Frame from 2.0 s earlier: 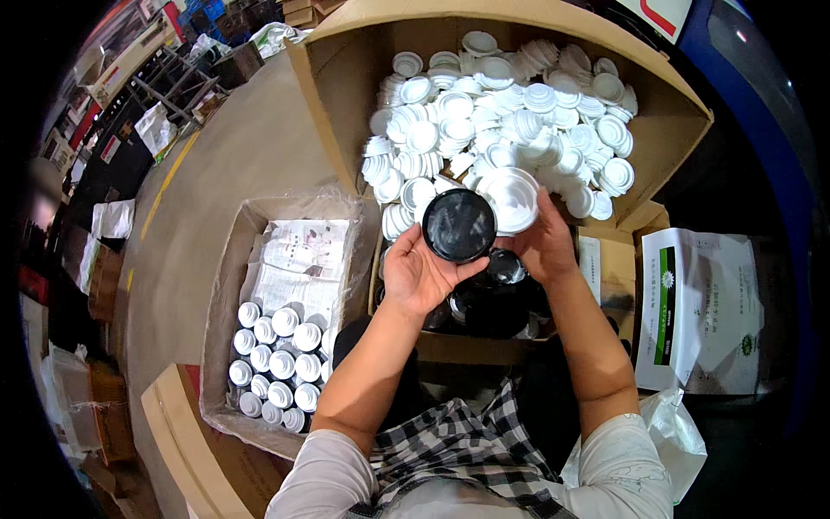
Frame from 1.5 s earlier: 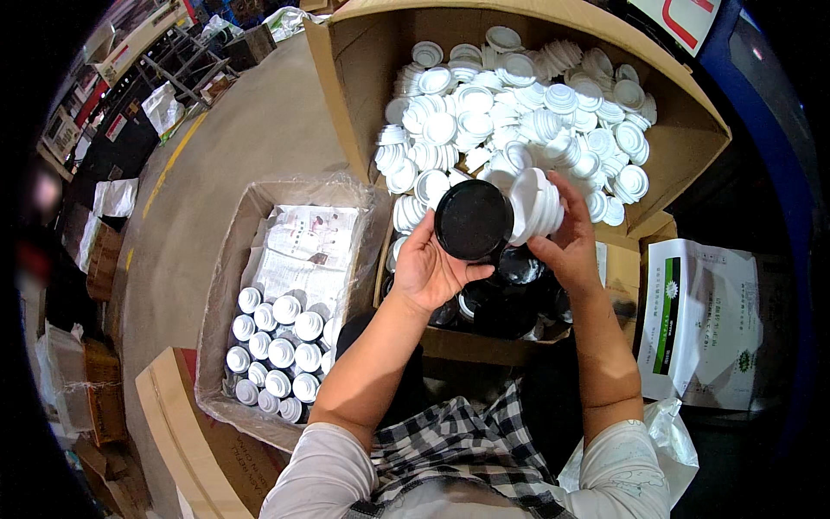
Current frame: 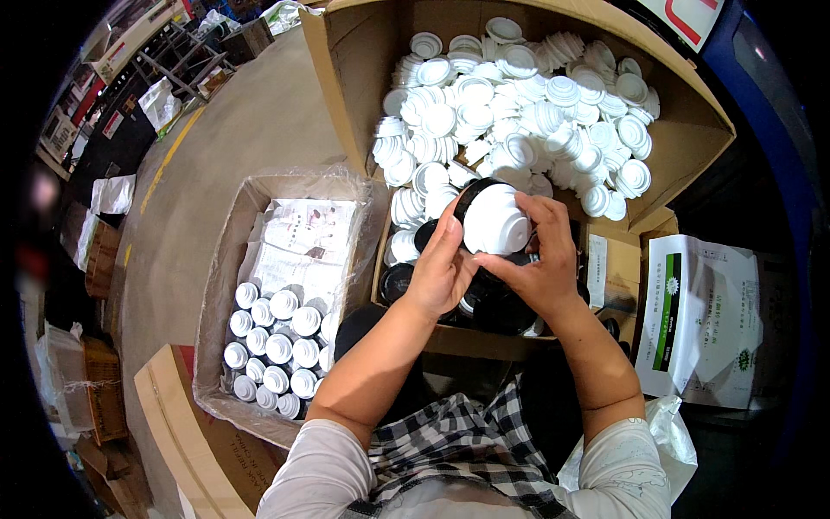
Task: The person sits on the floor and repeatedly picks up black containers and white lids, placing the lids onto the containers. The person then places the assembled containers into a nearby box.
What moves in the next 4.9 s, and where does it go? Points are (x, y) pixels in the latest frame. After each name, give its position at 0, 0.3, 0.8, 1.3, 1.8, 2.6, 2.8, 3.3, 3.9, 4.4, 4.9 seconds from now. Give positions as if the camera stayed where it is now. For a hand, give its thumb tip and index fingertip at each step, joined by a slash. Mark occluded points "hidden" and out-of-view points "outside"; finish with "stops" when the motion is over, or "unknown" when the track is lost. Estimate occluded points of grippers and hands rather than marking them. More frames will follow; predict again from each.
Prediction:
black round container: (472, 197) (469, 203) (512, 227) (484, 212) (424, 220) (263, 280) (256, 282) (252, 278) (252, 278) hidden hidden
white ribbed lid: (497, 221) (495, 219) (524, 241) (485, 228) (457, 236) (256, 271) stops
black round container: hidden hidden hidden hidden hidden (436, 238) (436, 238) (436, 238) (457, 199) (476, 162) (459, 185)
left hand: (454, 217)/(477, 191) (495, 237)/(481, 195) (515, 259)/(505, 215) (454, 202)/(470, 218) (445, 218)/(441, 208) (255, 282)/(257, 283) (251, 279)/(254, 279) (403, 201)/(396, 194) (451, 204)/(451, 178) (470, 180)/(470, 170) (458, 216)/(461, 198)
right hand: (484, 260)/(522, 198) (509, 246)/(525, 189) (554, 198)/(525, 204) (501, 200)/(495, 214) (535, 183)/(503, 183) (552, 201)/(532, 204) (557, 196)/(539, 199) (552, 191)/(538, 194) (543, 187)/(529, 190) (542, 186)/(535, 184) (567, 186)/(554, 171)

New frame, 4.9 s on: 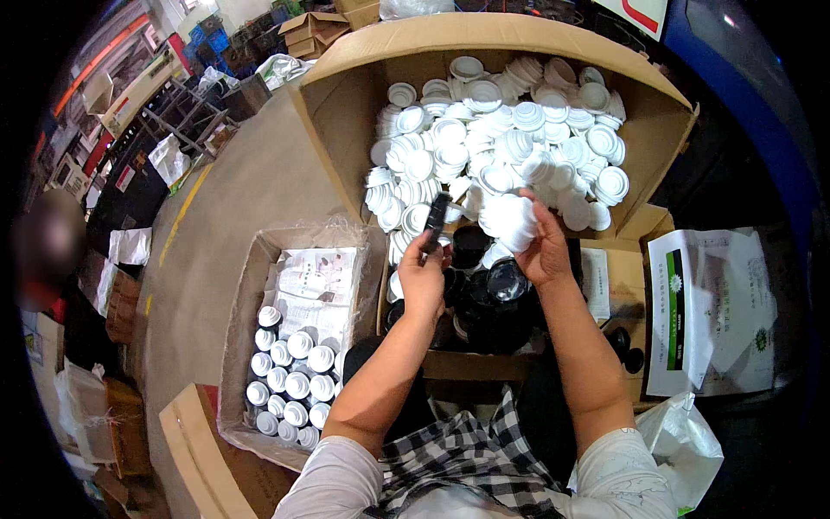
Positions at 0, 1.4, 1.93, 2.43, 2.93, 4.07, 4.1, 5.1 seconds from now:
black round container: (436, 222) (445, 238) (446, 236) (430, 235) (462, 237) (287, 330) (290, 328) (299, 310)
white ribbed lid: (508, 222) (470, 242) (466, 241) (448, 242) (461, 254) (278, 322) (282, 320) (289, 308)
left hand: (440, 249)/(440, 233) (429, 243)/(463, 223) (436, 247)/(464, 225) (457, 249)/(451, 220) (432, 236)/(457, 239) (280, 326)/(284, 328) (280, 328)/(284, 329) (289, 302)/(276, 290)
right hand: (532, 207)/(520, 195) (463, 274)/(497, 221) (459, 273)/(494, 223) (469, 268)/(478, 221) (493, 227)/(481, 233) (496, 225)/(477, 237) (494, 227)/(475, 239) (487, 236)/(490, 235)

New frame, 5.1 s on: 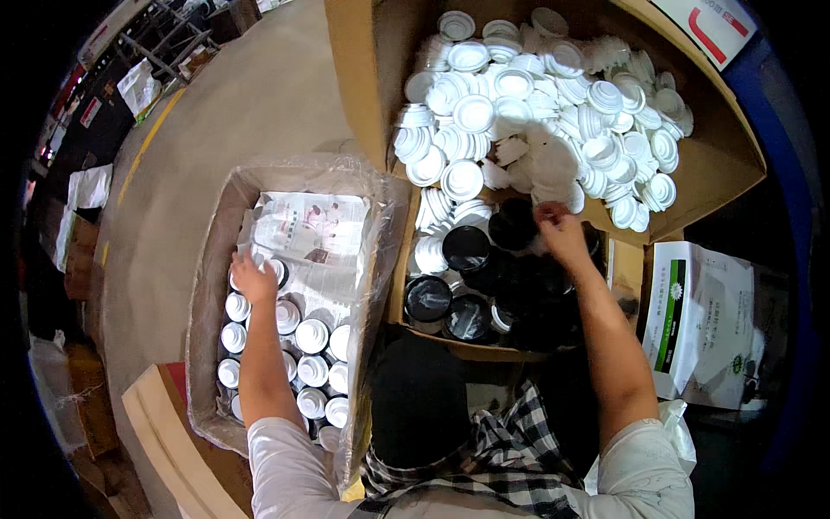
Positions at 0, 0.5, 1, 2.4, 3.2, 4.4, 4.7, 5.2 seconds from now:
black round container: (516, 224) (496, 228) (488, 218) (520, 243) (537, 222) (557, 238) (532, 235) (301, 291)
white ribbed lid: hidden hidden hidden (608, 269) (611, 272) (603, 276) (573, 266) (296, 285)
left hand: (269, 262)/(253, 246) (478, 211)/(486, 218) (438, 206)/(499, 200) (483, 215)/(542, 217) (518, 226)/(554, 221) (569, 270)/(560, 227) (557, 262)/(542, 229) (298, 269)/(291, 271)
right hand: (540, 217)/(538, 215) (508, 244)/(510, 245) (562, 185)/(559, 161) (565, 282)/(593, 213) (553, 280)/(595, 224) (612, 219)/(576, 219) (590, 209)/(551, 212) (593, 218)/(566, 216)

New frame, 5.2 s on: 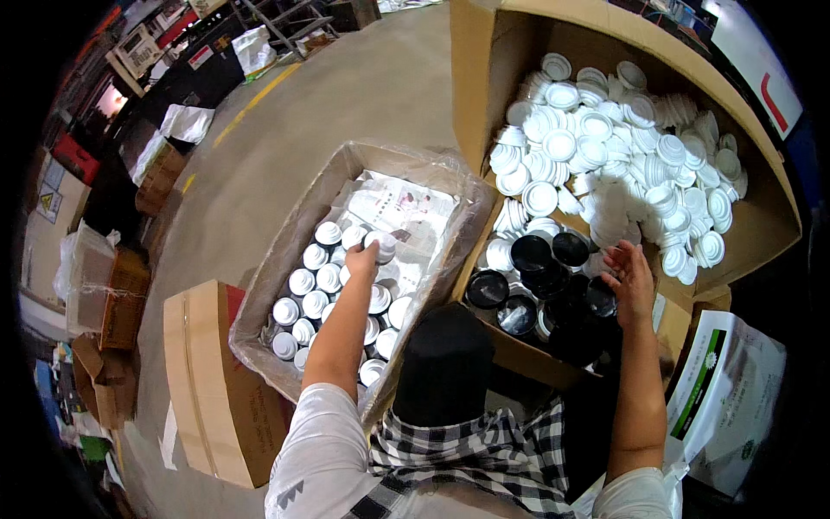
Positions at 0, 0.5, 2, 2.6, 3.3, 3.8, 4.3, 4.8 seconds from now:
black round container: (569, 249) (569, 249) (574, 228) (602, 242) (586, 241) (597, 232) (604, 233) (597, 238)
white ribbed lid: hidden hidden (628, 202) (635, 238) (648, 244) (625, 263) (621, 264) (615, 263)
left hand: (381, 239)/(373, 241) (363, 247)/(353, 241) (536, 213)/(568, 214) (564, 219)/(600, 227) (546, 207)/(595, 224) (572, 224)/(604, 224) (584, 230)/(607, 225) (613, 274)/(608, 232)
right hand: (641, 246)/(620, 244) (628, 248)/(610, 247) (642, 216)/(645, 200) (641, 254)/(625, 223) (677, 249)/(648, 219) (604, 291)/(639, 263) (604, 291)/(634, 270) (597, 296)/(634, 252)

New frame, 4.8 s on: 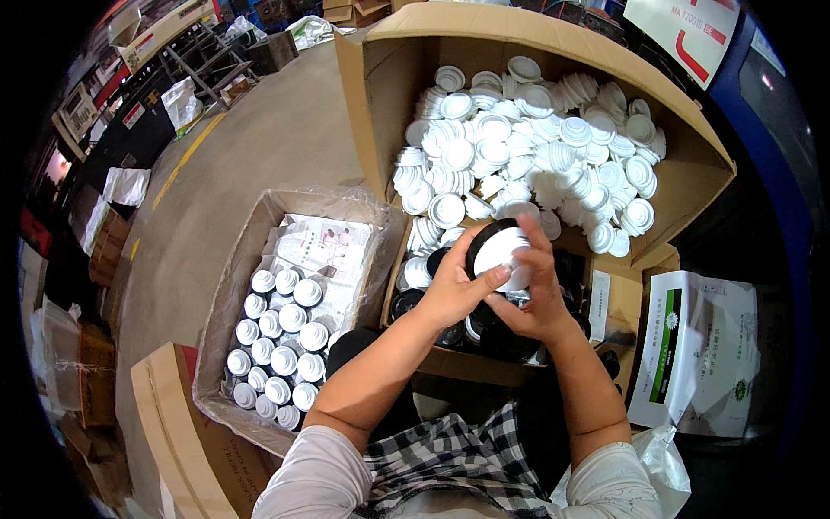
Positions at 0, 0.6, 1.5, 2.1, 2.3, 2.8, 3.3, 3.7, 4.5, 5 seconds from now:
black round container: (480, 239) (514, 259) hidden hidden hidden (340, 325) stops
white ribbed lid: (503, 258) (523, 273) (310, 277) (322, 295) (326, 300) (336, 313) stops
black round container: hidden (445, 264) (445, 264) (445, 264) (445, 264) (438, 265) (470, 224) (499, 260) (494, 261) (478, 237)
white ribbed lid: hidden hidden hidden hidden hidden hidden (514, 253) (552, 223) (540, 235) (502, 261)
left hand: (505, 269)/(498, 229) (527, 290)/(515, 248) (310, 268)/(300, 270) (365, 256)/(360, 247) (431, 281)/(446, 247) (433, 281)/(446, 257) (474, 228)/(500, 231) (475, 280)/(487, 273) (448, 241)/(489, 236) (452, 249)/(476, 224)
right hand: (496, 293)/(523, 242) (568, 231)/(529, 242) (561, 222)/(536, 225) (541, 226)/(526, 228) (539, 226)/(525, 228) (550, 232)/(535, 232) (502, 275)/(528, 220) (588, 233)/(565, 210) (569, 232)/(539, 214) (480, 293)/(528, 246)

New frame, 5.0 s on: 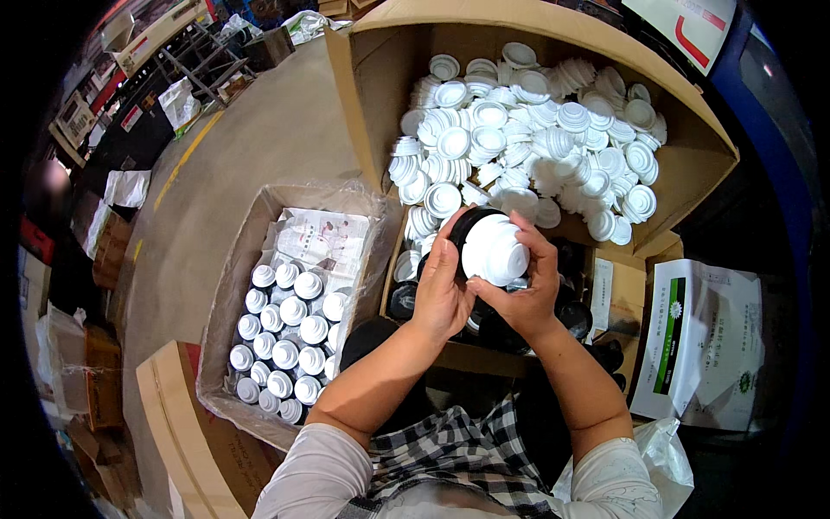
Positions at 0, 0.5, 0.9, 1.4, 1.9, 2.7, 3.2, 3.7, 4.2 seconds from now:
black round container: (468, 226) (459, 235) (493, 249) (491, 243) (319, 294) (362, 302) (357, 302) hidden hidden
white ribbed lid: (495, 250) (486, 248) (510, 264) (508, 261) (310, 283) (353, 294) (348, 303) stops
left hand: (443, 239)/(469, 213) (473, 256)/(465, 219) (512, 276)/(498, 231) (507, 269)/(494, 236) (311, 280)/(301, 279) (366, 289)/(359, 288) (348, 308)/(345, 282) (373, 307)/(378, 299) (344, 273)/(342, 263)
right hand: (474, 283)/(522, 234) (469, 280)/(511, 236) (541, 223)/(512, 224) (536, 220)/(513, 229) (552, 220)/(530, 222) (534, 232)/(524, 237) (522, 237)/(509, 244) (521, 241)/(507, 247) (604, 204)/(586, 206)

